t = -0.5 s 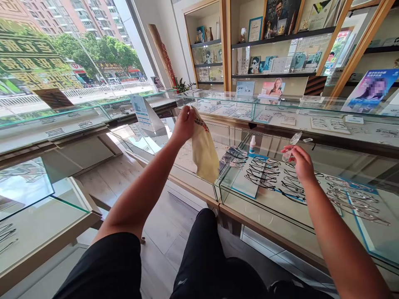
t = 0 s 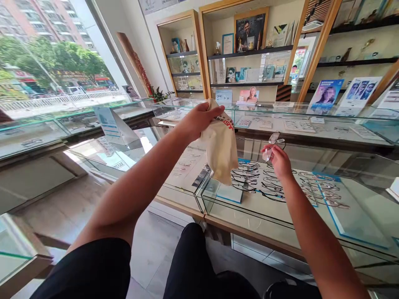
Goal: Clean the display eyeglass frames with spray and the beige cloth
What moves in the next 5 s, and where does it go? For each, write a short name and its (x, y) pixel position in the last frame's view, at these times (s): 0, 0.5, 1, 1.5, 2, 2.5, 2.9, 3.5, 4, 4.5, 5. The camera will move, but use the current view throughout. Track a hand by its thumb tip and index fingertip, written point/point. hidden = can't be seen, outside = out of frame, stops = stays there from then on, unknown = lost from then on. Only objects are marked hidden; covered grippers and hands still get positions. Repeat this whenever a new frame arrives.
thin metal-rimmed eyeglasses: (272, 147) (278, 143) (287, 140) (281, 142) (281, 142) (282, 142) (266, 148) (263, 149) (261, 149) stops
beige cleaning cloth: (220, 148) (256, 147) (264, 159) (263, 160) (259, 161) (258, 161) (253, 150) (257, 144) (257, 145) (265, 143) (264, 146)
left hand: (225, 106)/(218, 110) (258, 116)/(255, 121) (259, 140)/(257, 144) (269, 151)/(270, 155) (270, 150)/(267, 156) (268, 148)/(263, 153) (254, 139)/(248, 143) (261, 143)/(254, 145) (262, 142)/(253, 144) (263, 144)/(258, 154) (264, 145)/(261, 153)
right hand: (271, 147)/(265, 148) (285, 143)/(279, 146) (292, 140)/(288, 142) (287, 141)/(281, 144) (287, 140)/(281, 144) (285, 141)/(279, 145) (268, 147)/(262, 155) (260, 149)/(256, 156) (259, 150)/(254, 159) (260, 152)/(256, 161) (259, 153)/(256, 164)

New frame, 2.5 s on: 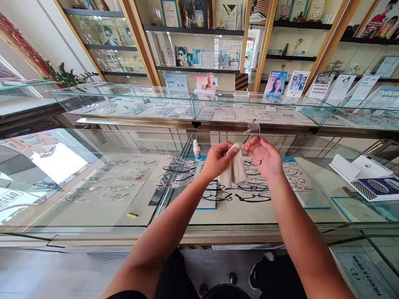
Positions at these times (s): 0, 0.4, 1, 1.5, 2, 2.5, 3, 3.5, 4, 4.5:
thin metal-rimmed eyeglasses: (255, 140) (239, 149) (235, 149) (232, 150) (233, 152) (232, 152) (233, 153) (235, 153) (237, 153) (234, 154)
beige cleaning cloth: (233, 168) (224, 153) (228, 146) (228, 147) (239, 145) (238, 148) stops
left hand: (241, 148)/(235, 154) (222, 138)/(216, 144) (231, 142)/(224, 146) (233, 142)/(222, 144) (235, 144)/(229, 156) (236, 146)/(233, 155) (234, 144)/(230, 155) (229, 142)/(233, 150) (231, 146)/(234, 149) (230, 143)/(231, 152)
right hand: (259, 138)/(253, 144) (241, 147)/(236, 157) (232, 150)/(228, 159) (230, 152)/(226, 162) (232, 154)/(229, 165) (231, 155)/(229, 168) (234, 158)/(233, 171) (237, 155)/(235, 167) (239, 153)/(239, 164) (236, 157)/(234, 169)

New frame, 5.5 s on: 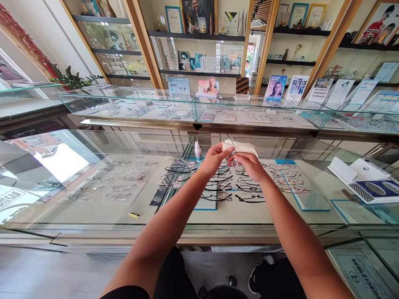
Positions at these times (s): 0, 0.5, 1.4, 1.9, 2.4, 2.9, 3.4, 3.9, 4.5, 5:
thin metal-rimmed eyeglasses: (233, 153) (236, 155) (235, 154) (232, 152) (234, 151) (234, 152) (235, 153) (245, 144) (247, 141) (247, 141)
beige cleaning cloth: (239, 149) (235, 155) (232, 150) (232, 145) (234, 145) (234, 147) (233, 147) (238, 157) (244, 158) (243, 157)
left hand: (236, 148)/(232, 154) (243, 157)/(236, 156) (241, 152)/(235, 152) (234, 145)/(232, 147) (236, 150)/(233, 148) (240, 152)/(233, 151) (232, 147)/(231, 151) (239, 153)/(239, 152) (245, 157)/(245, 160) (247, 156)/(241, 159)
right hand: (233, 156)/(231, 165) (239, 152)/(238, 153) (243, 149)/(242, 152) (231, 155)/(232, 157) (233, 155)/(233, 156) (233, 156)/(233, 159) (235, 154)/(236, 161) (249, 144)/(246, 149) stops

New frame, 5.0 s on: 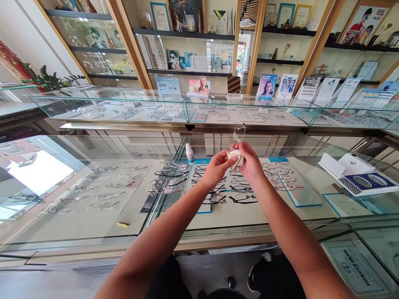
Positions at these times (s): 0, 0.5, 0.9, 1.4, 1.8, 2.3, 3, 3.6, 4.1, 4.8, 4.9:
left hand: (239, 157)/(233, 160) (240, 161)/(237, 158) (239, 158)/(240, 159) (241, 163)/(237, 162) (240, 160)/(238, 158) (237, 155)/(236, 158) (230, 150)/(233, 159) (237, 157)/(239, 162) (242, 165)/(238, 162) (232, 151)/(233, 157) (230, 149)/(234, 157)
right hand: (240, 144)/(238, 148) (239, 145)/(238, 149) (240, 145)/(238, 149) (238, 145)/(236, 149) (237, 146)/(234, 150) (235, 147)/(231, 151) (233, 149)/(229, 151) (240, 146)/(237, 149) (239, 146)/(237, 149) (232, 148)/(229, 151) (232, 148)/(230, 151)

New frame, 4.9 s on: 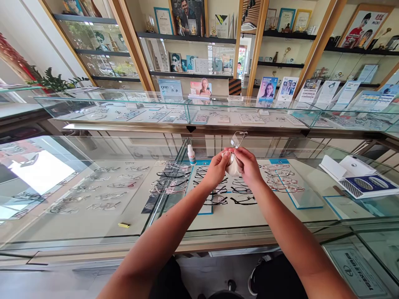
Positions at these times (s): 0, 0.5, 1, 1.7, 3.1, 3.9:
thin metal-rimmed eyeglasses: (236, 146) (238, 146) (236, 147) (260, 138) (223, 105) (232, 126)
beige cleaning cloth: (233, 165) (239, 164) (232, 167) (236, 149) (101, 185) (101, 185)
left hand: (232, 151)/(235, 158) (242, 166)/(239, 162) (233, 152)/(233, 161) (221, 142)/(223, 143) (196, 112)/(183, 75) (228, 134)/(218, 101)
right hand: (233, 150)/(232, 152) (238, 148)/(238, 151) (233, 151)/(233, 153) (260, 137)/(259, 137) (240, 118)/(244, 129) (237, 126)/(243, 141)

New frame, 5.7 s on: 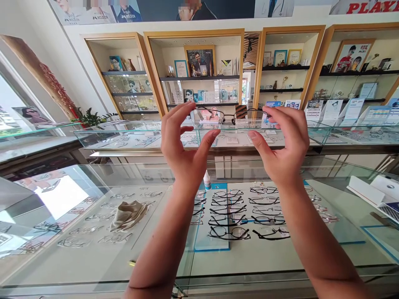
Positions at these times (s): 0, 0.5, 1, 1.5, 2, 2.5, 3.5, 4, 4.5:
left hand: (217, 131)/(193, 98) (220, 132)/(188, 105) (219, 129)/(190, 112) (220, 131)/(189, 114) (217, 131)/(181, 111) (220, 134)/(185, 114) (222, 129)/(184, 108) (222, 134)/(187, 112) (219, 130)/(195, 111)
right hand: (253, 134)/(259, 107) (249, 134)/(260, 103) (250, 135)/(266, 100) (250, 135)/(272, 99) (247, 135)/(264, 102) (248, 134)/(264, 103) (248, 135)/(270, 102) stops

